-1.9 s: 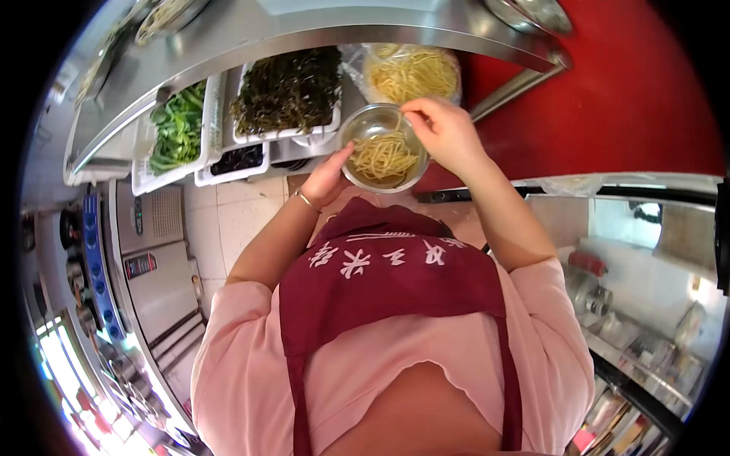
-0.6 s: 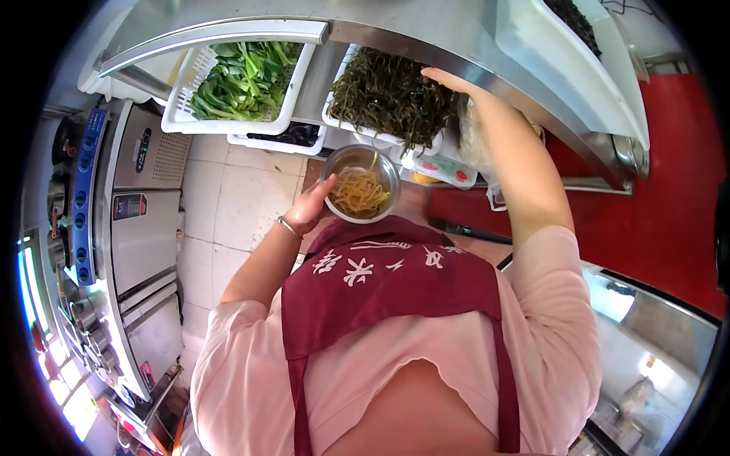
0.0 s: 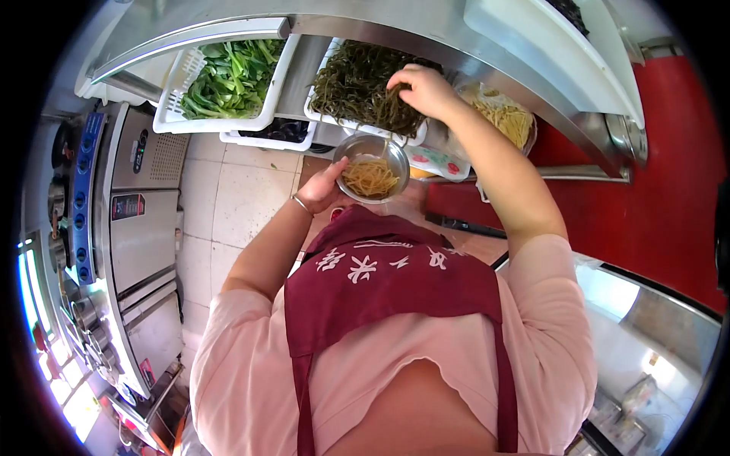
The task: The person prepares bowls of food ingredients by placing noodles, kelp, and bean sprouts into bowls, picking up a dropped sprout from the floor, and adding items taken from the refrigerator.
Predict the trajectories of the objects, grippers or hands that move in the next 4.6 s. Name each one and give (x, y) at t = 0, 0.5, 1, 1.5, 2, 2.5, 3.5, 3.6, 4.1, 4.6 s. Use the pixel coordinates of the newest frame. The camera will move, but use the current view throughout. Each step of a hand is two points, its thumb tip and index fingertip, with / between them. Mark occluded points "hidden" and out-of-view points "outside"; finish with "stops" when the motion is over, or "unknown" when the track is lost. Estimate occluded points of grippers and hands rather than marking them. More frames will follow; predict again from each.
steel ingredient bowl: (371, 169) (372, 170) (370, 169) (375, 169) (378, 182) (383, 176) (381, 176) (381, 176) (382, 177) (382, 188)
portion of yellow noodles: (371, 178) (371, 179) (369, 178) (373, 179) (373, 193) hidden hidden hidden hidden hidden
handful of green kelp strips: hidden hidden hidden (435, 79) (383, 181) (381, 176) (375, 178) (374, 180) (372, 182) (378, 195)
left hand: (344, 156)/(361, 164) (343, 157)/(361, 164) (342, 157)/(361, 163) (347, 156)/(365, 162) (352, 165)/(373, 172) (356, 162)/(374, 165) (356, 162)/(371, 165) (357, 163)/(372, 165) (355, 165)/(372, 168) (348, 172)/(369, 177)
right hand: (402, 91)/(389, 81) (421, 27)/(423, 19) (400, 42)/(407, 33) (423, 85)/(418, 75) (385, 185)/(379, 167) (393, 137)/(397, 138) (388, 156)/(390, 150) (384, 147)/(382, 145) (390, 197)/(385, 185) (409, 187)/(399, 180)

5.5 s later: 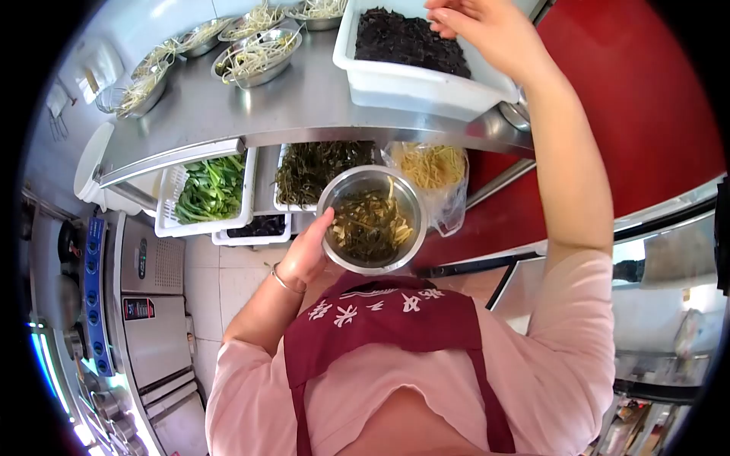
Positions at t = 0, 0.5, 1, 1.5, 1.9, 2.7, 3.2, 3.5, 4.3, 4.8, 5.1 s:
steel ingredient bowl: (372, 220) (353, 223) (364, 219) (387, 214) (438, 212) (394, 211) (382, 205) (394, 202) (504, 247) (470, 232) (455, 229)
handful of green kelp strips: (370, 227) (351, 232) (360, 226) (383, 221) (431, 227) (390, 220) (379, 215) (391, 212) (494, 245) (461, 238) (447, 234)
handful of dark seaweed strips: hidden (416, 34) outside outside (441, 207) (395, 217) (384, 212) (397, 212) (501, 260) (468, 248) (455, 245)
yellow tofu puff: hidden hidden hidden hidden hidden hidden hidden (511, 7) (526, 243) (492, 226) (478, 223)
yellow tofu puff: hidden hidden hidden hidden hidden hidden hidden hidden (534, 228) (478, 208) (461, 208)
yellow tofu puff: hidden hidden hidden hidden hidden hidden hidden outside (534, 209) (563, 77) hidden
left hand: (330, 203)/(352, 204) (312, 213)/(335, 211) (321, 206)/(345, 208) (345, 201)/(366, 203) (400, 186)/(422, 193) (356, 197)/(379, 203) (343, 197)/(364, 202) (358, 190)/(378, 193) (486, 214)/(496, 222) (443, 208)/(457, 213) (428, 207)/(440, 213)
right hand: (439, 22)/(430, 15) (406, 37)/(397, 24) outside outside (479, 190)/(458, 172) (496, 30)/(492, 24) (495, 34)/(492, 31) outside (542, 223)/(540, 215) (571, 95)/(567, 98) (586, 40)/(589, 33)

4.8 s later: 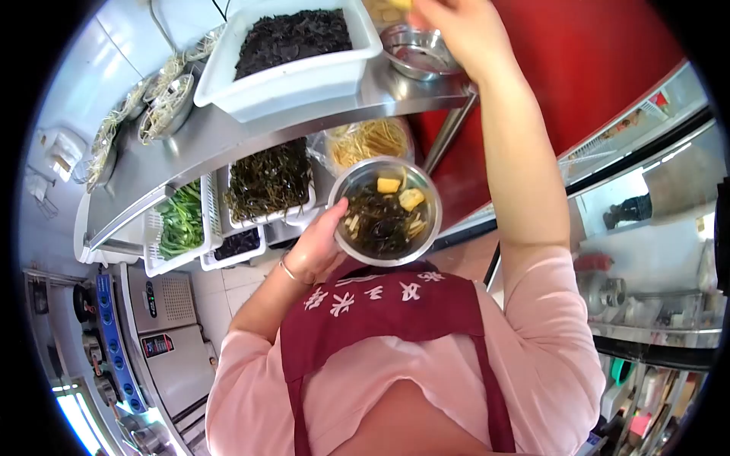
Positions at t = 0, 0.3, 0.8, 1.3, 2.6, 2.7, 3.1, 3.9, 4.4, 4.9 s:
steel ingredient bowl: (384, 212) (371, 212) (451, 239) (520, 239) (542, 194) (541, 183) (526, 177) stops
handful of green kelp strips: (375, 221) (364, 220) (443, 242) (515, 243) (539, 198) (538, 187) hidden hidden hidden hidden
handful of dark seaweed strips: (387, 230) (375, 229) (448, 252) (518, 250) (542, 202) (541, 190) hidden hidden hidden hidden
yellow tofu puff: (411, 199) (396, 200) (470, 238) (535, 237) (549, 186) (544, 175) hidden hidden hidden hidden
yellow tofu puff: (388, 185) (373, 188) (461, 221) (528, 222) (539, 177) (534, 170) hidden hidden hidden hidden
left hand: (343, 196)/(367, 196) (331, 199)/(354, 200) (429, 227)/(437, 230) (505, 224)/(510, 230) (530, 183)/(531, 189) (528, 174)/(532, 180) (523, 165)/(522, 167) (515, 163)/(511, 166) (523, 161)/(521, 166) (521, 162)/(524, 166)
right hand: (420, 18)/(421, 23) outside (551, 192)/(549, 184) (521, 141)/(523, 128) (544, 131)/(547, 117) (545, 131)/(549, 118) (537, 182)/(529, 165) (529, 148)/(523, 148) (516, 149)/(520, 137) (524, 173)/(515, 165)

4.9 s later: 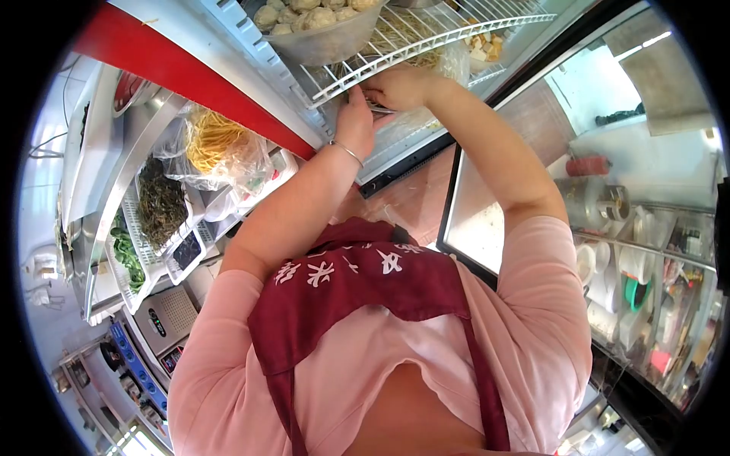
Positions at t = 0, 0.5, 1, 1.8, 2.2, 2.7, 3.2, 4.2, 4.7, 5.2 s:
steel ingredient bowl: (382, 93) (390, 97) (394, 117) (365, 182) (300, 213) (160, 264) (92, 330) hidden hidden hidden
handful of bean sprouts: (380, 104) (388, 105) (394, 117) (365, 188) (302, 209) (157, 258) (90, 327) hidden hidden hidden
left hand: (354, 78)/(374, 79) (351, 85)/(368, 86) (346, 105)/(374, 108) (317, 155)/(346, 159) (248, 207)/(275, 199) (137, 265)/(151, 246) (68, 327)/(69, 303) (114, 329)/(113, 321) (265, 296)/(267, 291) (300, 280)/(298, 267)
right hand: (368, 90)/(361, 84) (380, 80)/(373, 71) (433, 81)/(417, 71) (364, 167)/(352, 158) (312, 168)/(281, 169) (178, 245)/(157, 243) (93, 311)/(86, 319) (154, 300)/(153, 296) (382, 310)/(388, 306) (394, 232)/(397, 230)

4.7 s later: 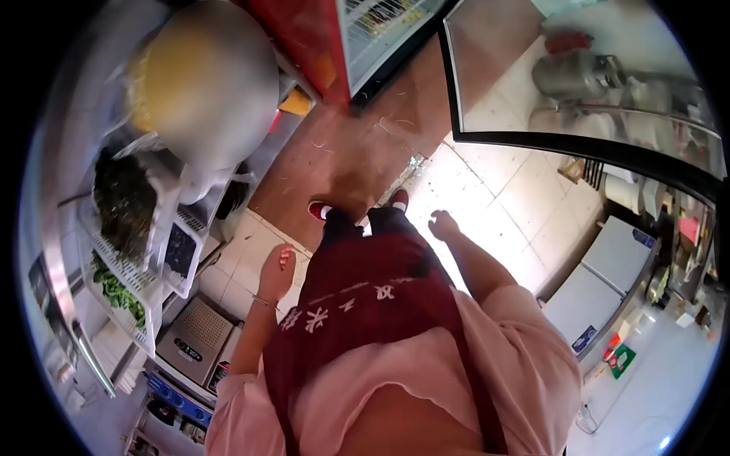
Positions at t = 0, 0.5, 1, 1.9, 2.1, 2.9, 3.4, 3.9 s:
few stray bean sprouts: hidden (406, 121) (406, 121) (388, 112) (364, 145) hidden hidden (340, 156)
left hand: (292, 251)/(291, 245) (320, 224)/(311, 211) (305, 201)/(292, 194) (303, 203)/(291, 193) (305, 202)/(294, 191) (297, 240)/(281, 234) (302, 226)/(288, 215) (314, 227)/(305, 214)
right hand: (429, 219)/(433, 214) (400, 139)/(402, 136) (381, 119)/(382, 116) (385, 115)/(388, 112) (361, 130)/(362, 126) (315, 145)/(316, 143) (316, 149)/(317, 145) (337, 147)/(339, 147)

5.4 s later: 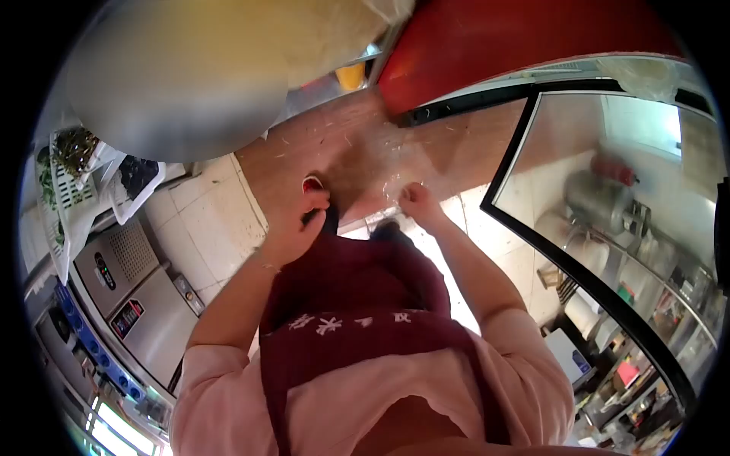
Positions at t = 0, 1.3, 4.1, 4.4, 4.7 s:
few stray bean sprouts: (405, 194) (364, 8) hidden hidden hidden
right hand: (399, 200)/(402, 199) (321, 26)/(339, 23) unknown

